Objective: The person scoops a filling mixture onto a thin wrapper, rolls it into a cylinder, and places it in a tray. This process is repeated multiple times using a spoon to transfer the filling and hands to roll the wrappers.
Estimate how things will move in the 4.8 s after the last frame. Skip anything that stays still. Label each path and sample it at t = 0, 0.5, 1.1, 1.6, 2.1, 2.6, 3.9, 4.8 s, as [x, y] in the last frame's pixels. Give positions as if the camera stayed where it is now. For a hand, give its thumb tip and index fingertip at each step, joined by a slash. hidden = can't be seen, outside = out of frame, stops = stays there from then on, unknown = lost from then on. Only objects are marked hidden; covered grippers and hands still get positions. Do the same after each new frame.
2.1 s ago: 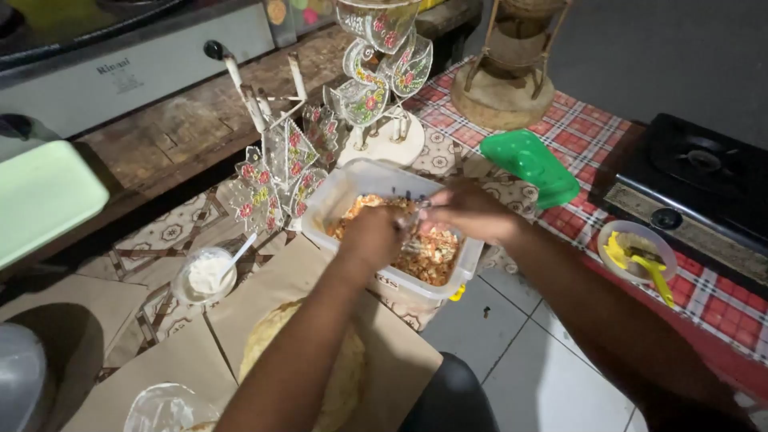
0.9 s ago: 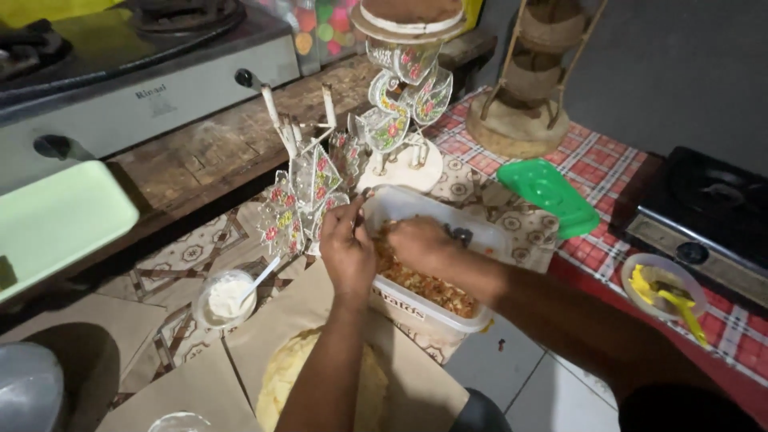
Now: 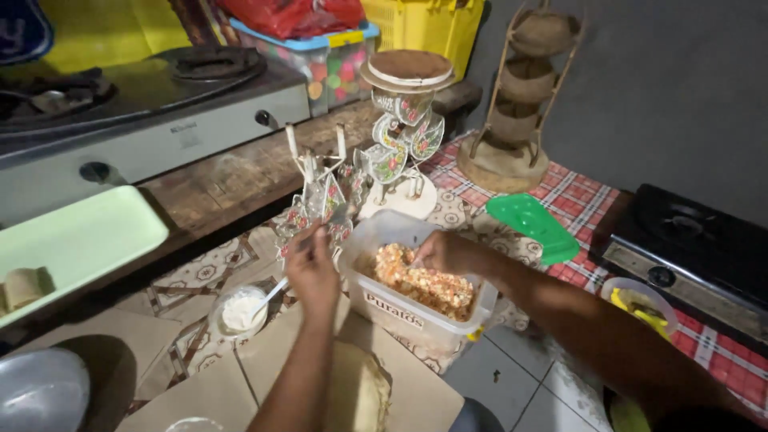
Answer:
metal spoon: [410, 260] [329, 323] outside outside outside outside outside outside
metal spoon: [330, 221] outside outside outside outside outside outside outside
scoop of orange and white filling: hidden [302, 336] outside outside outside outside outside outside
left hand: [326, 233]/[325, 229] outside outside outside outside outside outside outside
right hand: [421, 265]/[416, 269] [350, 315]/[341, 316] outside outside outside outside outside outside

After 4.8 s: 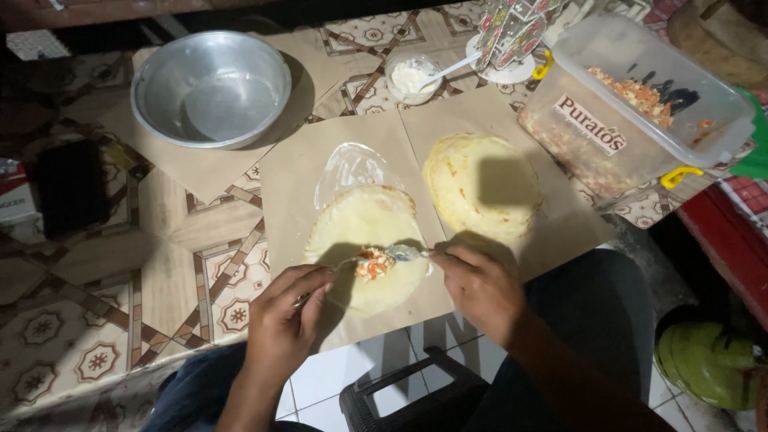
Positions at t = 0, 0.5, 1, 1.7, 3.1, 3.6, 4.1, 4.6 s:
metal spoon: [344, 265] [329, 256] [343, 257] [735, 94] hidden hidden hidden hidden
thin pale yellow wrapper: [366, 248] [366, 248] [366, 248] [366, 248] [354, 248] [346, 259] [324, 264] [322, 265]
left hand: [324, 288]/[330, 274] [309, 281]/[313, 268] [318, 286]/[323, 275] [718, 96]/[723, 100] [400, 231]/[416, 241] [404, 225]/[418, 233] [380, 217]/[393, 229] [365, 223]/[378, 232]
right hand: [447, 257]/[429, 254] [441, 251]/[428, 249] [446, 257]/[430, 249] outside [422, 275]/[407, 258] [417, 281]/[413, 272] [376, 276]/[369, 266] [373, 289]/[373, 287]

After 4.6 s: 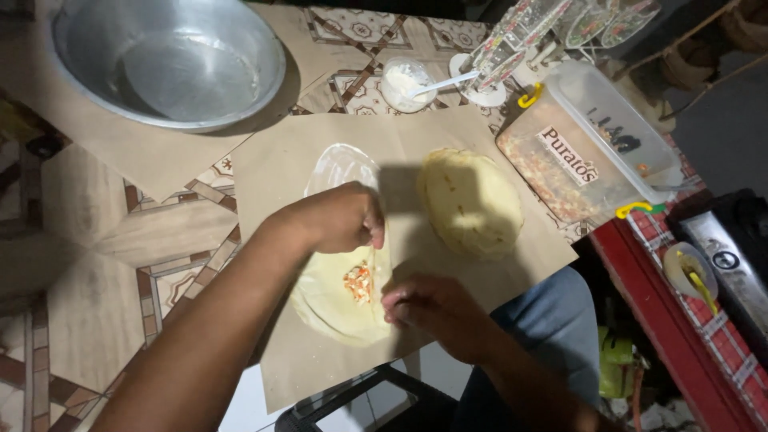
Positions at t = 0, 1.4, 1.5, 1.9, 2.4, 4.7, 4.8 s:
thin pale yellow wrapper: [344, 286] [355, 252] [355, 252] [380, 268] [382, 281] [376, 276] [376, 276]
left hand: [370, 235]/[385, 246] [280, 292]/[300, 273] [290, 283]/[302, 281] [363, 229]/[368, 239] [386, 246]/[389, 254] [279, 36]/outside [330, 161]/[364, 66]
right hand: [390, 311]/[387, 309] [353, 318]/[354, 315] [362, 317]/[367, 319] [394, 310]/[396, 319] [397, 315]/[407, 327] [443, 229]/[428, 216] [464, 195]/[451, 175]

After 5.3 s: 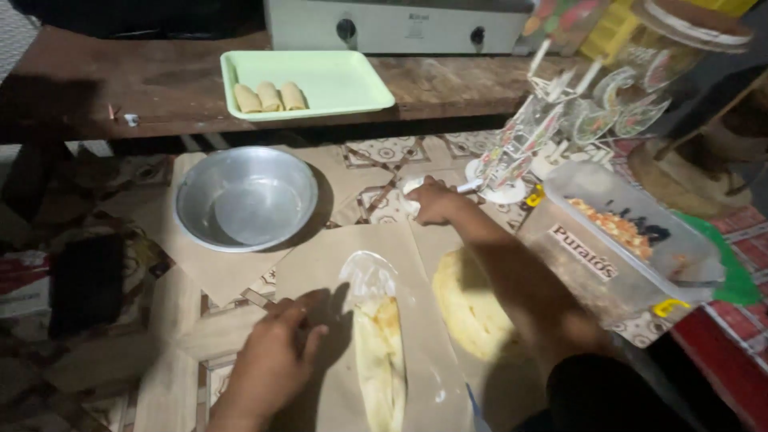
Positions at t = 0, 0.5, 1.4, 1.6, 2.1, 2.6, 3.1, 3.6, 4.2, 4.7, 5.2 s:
left hand: [321, 330]/[319, 293] [327, 309]/[326, 276] [340, 296]/[334, 269] [339, 298]/[336, 269] [341, 301]/[336, 272] [337, 305]/[335, 276] [322, 299]/[315, 274] [323, 307]/[323, 281] [365, 401]/[377, 386] [381, 417]/[385, 417] [388, 418]/[388, 413]
right hand: [423, 218]/[404, 196] [440, 209]/[415, 194] [435, 290]/[401, 288] [420, 304]/[383, 301] [429, 278]/[392, 265] [408, 290]/[364, 314] [392, 287]/[352, 304] [411, 262]/[369, 250] [444, 322]/[412, 298] [410, 425]/[406, 416] [419, 397]/[420, 411]

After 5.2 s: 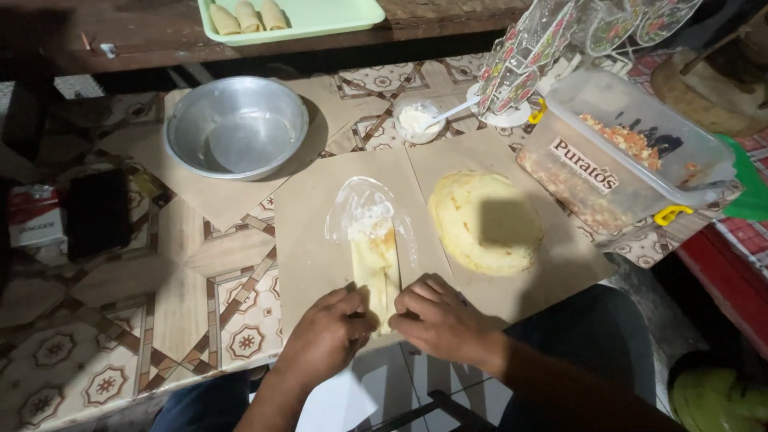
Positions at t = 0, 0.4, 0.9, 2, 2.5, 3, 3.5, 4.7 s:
thin pale yellow wrapper: [377, 276] [378, 268] [377, 273] [376, 266] [377, 268] [376, 262] stops
left hand: [376, 331]/[376, 327] [369, 301]/[370, 301] [375, 328]/[376, 324] [361, 281]/[360, 277] [375, 301]/[373, 274] [378, 282]/[373, 265] [379, 281]/[381, 262] [378, 283]/[378, 279]
right hand: [403, 310]/[403, 322] [401, 296]/[402, 298] [397, 315]/[395, 315] [376, 301]/[382, 291] [384, 298]/[385, 274] [383, 278]/[378, 264] [383, 277]/[381, 266] [379, 289]/[374, 275]

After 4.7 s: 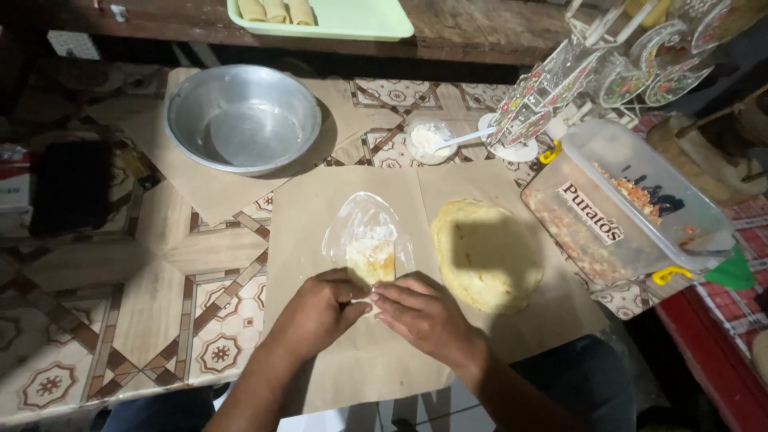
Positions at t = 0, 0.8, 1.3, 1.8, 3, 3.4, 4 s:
thin pale yellow wrapper: [371, 283] [373, 290] [379, 286] [382, 277] [369, 248] [361, 241] [362, 228]
left hand: [373, 305]/[373, 300] [360, 312]/[371, 290] [367, 299]/[373, 277] [371, 279]/[378, 267] [313, 208]/[300, 174] [335, 206]/[327, 175] [332, 216]/[327, 187]
right hand: [373, 311]/[371, 296] [379, 313]/[379, 294] [379, 304]/[380, 275] [378, 291]/[377, 271] [380, 252]/[372, 241] [379, 253]/[369, 239] [378, 247]/[371, 225]

